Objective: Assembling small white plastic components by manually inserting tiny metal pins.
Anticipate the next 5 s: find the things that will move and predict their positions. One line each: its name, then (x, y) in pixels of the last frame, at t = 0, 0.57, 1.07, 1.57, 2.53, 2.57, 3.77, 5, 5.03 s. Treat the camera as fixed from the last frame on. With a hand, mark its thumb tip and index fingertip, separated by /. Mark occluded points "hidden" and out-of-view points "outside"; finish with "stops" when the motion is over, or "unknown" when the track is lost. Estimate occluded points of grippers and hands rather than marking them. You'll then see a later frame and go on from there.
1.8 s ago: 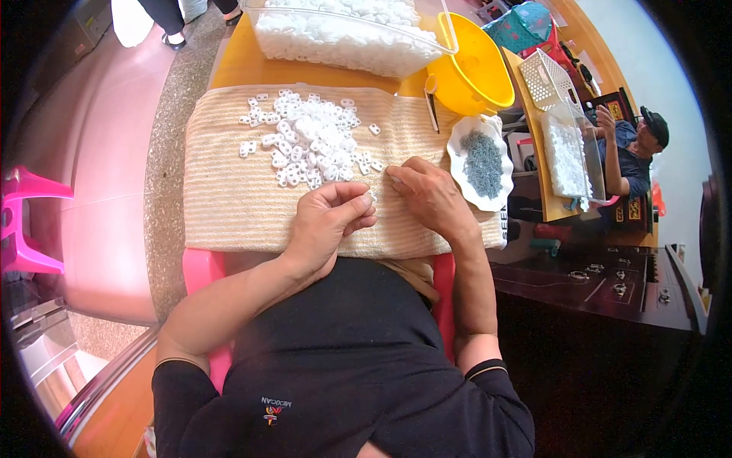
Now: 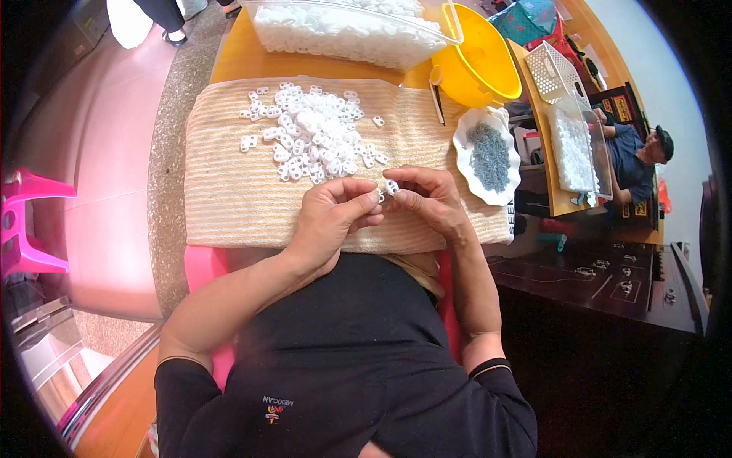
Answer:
small white plastic insert: (381, 158) (381, 158) (381, 158) (381, 158) (381, 158) (381, 158) (381, 158) (386, 195) (386, 196)
right hand: (397, 195)/(387, 176) (395, 200)/(383, 180) (393, 201)/(381, 181) (392, 202)/(380, 184) (385, 210)/(374, 191) (385, 210)/(374, 190) (475, 95)/(479, 87) (391, 200)/(389, 194) (391, 200)/(388, 193)

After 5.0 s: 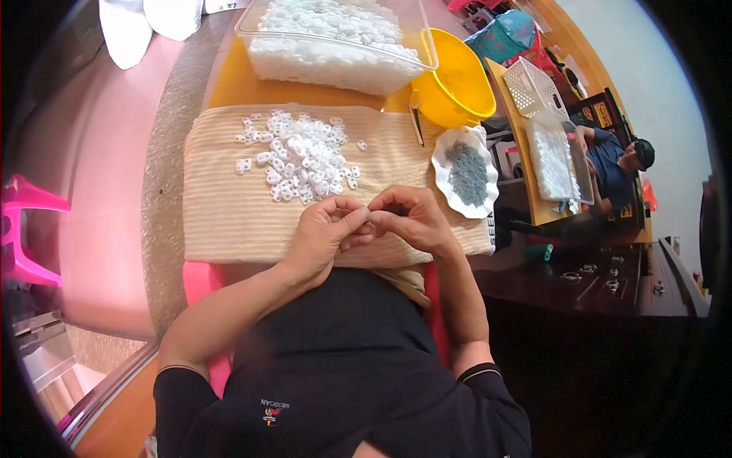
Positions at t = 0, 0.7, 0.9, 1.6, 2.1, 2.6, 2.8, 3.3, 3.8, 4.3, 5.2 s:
tiny metal pin: hidden hidden hidden hidden (462, 173) (388, 209) (377, 215) stops
left hand: (362, 210)/(363, 211) (367, 222)/(368, 212) stops
right hand: (374, 217)/(371, 210) (433, 190)/(438, 183) (456, 174)/(460, 164) (449, 164)/(446, 154) (459, 175)/(457, 168) (392, 209)/(392, 206) (383, 217)/(379, 212) (380, 220)/(376, 215) (378, 222)/(374, 220) (374, 221)/(369, 221) (377, 219)/(372, 229)

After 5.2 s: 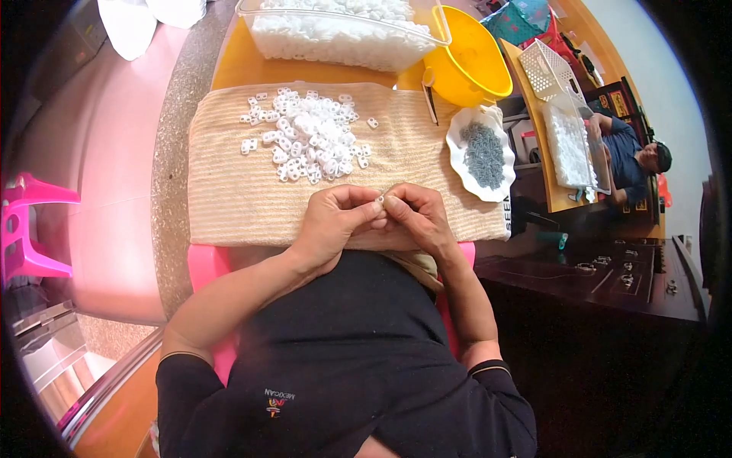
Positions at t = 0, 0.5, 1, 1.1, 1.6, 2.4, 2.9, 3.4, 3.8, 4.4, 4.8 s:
small white plastic insert: (381, 200) (379, 198) (379, 197) (380, 196) (376, 191) (374, 191) (377, 193) (374, 188) stops
white two-hole plastic shell: hidden hidden hidden hidden hidden hidden hidden (389, 145) (394, 153) (393, 152) (384, 160)
left hand: (377, 203)/(379, 198) (375, 200)/(377, 193) (375, 199)/(377, 192) (375, 199)/(377, 192) (371, 193)/(373, 187) (369, 194)/(370, 184) (371, 197)/(372, 188) (367, 191)/(370, 184) stops
right hand: (389, 199)/(384, 210) (393, 198)/(385, 201) (390, 198)/(384, 197) (391, 199)/(383, 198) (402, 188)/(397, 183) (368, 157)/(368, 150) (356, 165)/(356, 151) (385, 153)/(384, 139) (394, 157)/(390, 149) (396, 157)/(393, 149) (399, 163)/(398, 156)

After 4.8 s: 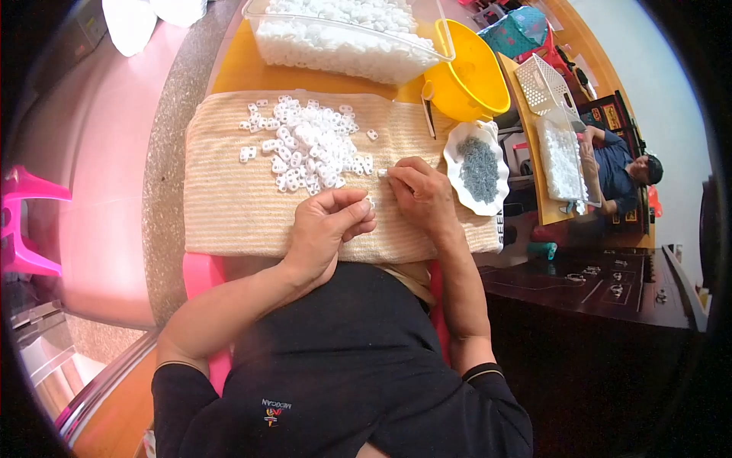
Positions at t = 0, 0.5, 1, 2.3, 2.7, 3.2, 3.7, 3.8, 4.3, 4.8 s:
white two-hole plastic shell: (382, 173) (384, 175) (383, 182) (388, 178) (383, 193) (382, 193) (385, 195) (385, 195) (379, 198) (377, 199)
right hand: (396, 176)/(396, 169) (398, 179)/(396, 169) (390, 184)/(396, 179) (393, 183)/(391, 170) (387, 201)/(381, 183) (387, 202)/(378, 184) (389, 203)/(379, 184) (389, 203)/(379, 184) (384, 205)/(373, 187) (383, 205)/(372, 189)

